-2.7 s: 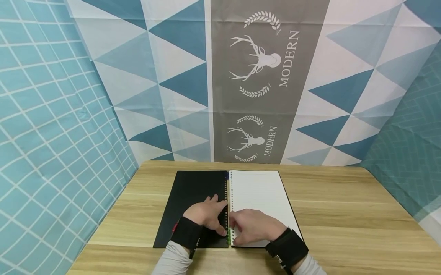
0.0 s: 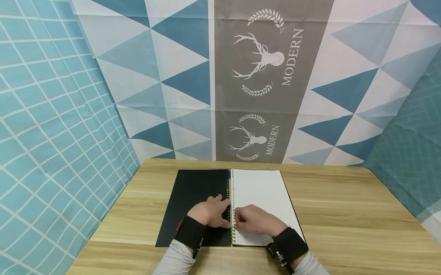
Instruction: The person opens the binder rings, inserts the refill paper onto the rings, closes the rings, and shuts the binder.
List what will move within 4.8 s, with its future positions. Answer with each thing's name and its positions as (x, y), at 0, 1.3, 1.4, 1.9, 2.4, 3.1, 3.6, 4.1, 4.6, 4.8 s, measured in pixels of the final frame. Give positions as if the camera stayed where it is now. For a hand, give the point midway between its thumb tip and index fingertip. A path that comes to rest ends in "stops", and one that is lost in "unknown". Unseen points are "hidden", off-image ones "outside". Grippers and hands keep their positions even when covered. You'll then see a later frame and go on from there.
left hand: (226, 217) (226, 217) (226, 217) (226, 217) (228, 212) (225, 183) (225, 184) (227, 184) (228, 180) (226, 180)

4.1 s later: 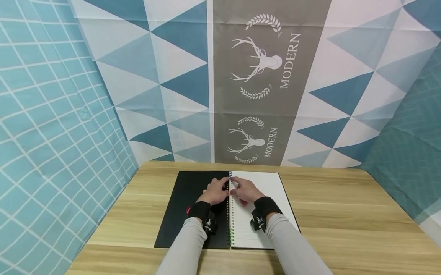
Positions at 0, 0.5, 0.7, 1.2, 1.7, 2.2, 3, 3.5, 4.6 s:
left hand: (225, 186) (226, 183) (225, 182) (226, 180) (226, 180) (226, 181) (225, 185) (226, 202) (170, 194)
right hand: (227, 186) (227, 184) (227, 182) (229, 181) (228, 180) (228, 181) (227, 185) (226, 202) (261, 209)

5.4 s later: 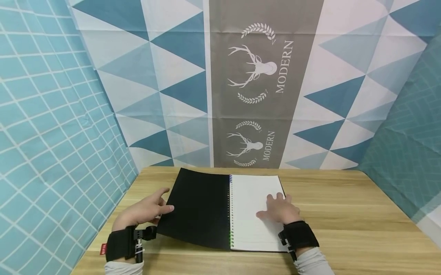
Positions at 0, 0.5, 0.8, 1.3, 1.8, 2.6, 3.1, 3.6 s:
black ring binder with white refill paper: (229, 212) (230, 211) (233, 209) (252, 209) (259, 207) (243, 209) stops
left hand: (166, 199) (171, 185) (186, 181) (222, 188) (229, 197) (223, 213) (222, 216) (221, 216)
right hand: (260, 209) (262, 209) (264, 200) (276, 173) (273, 184) (257, 215) (255, 220) (247, 221)

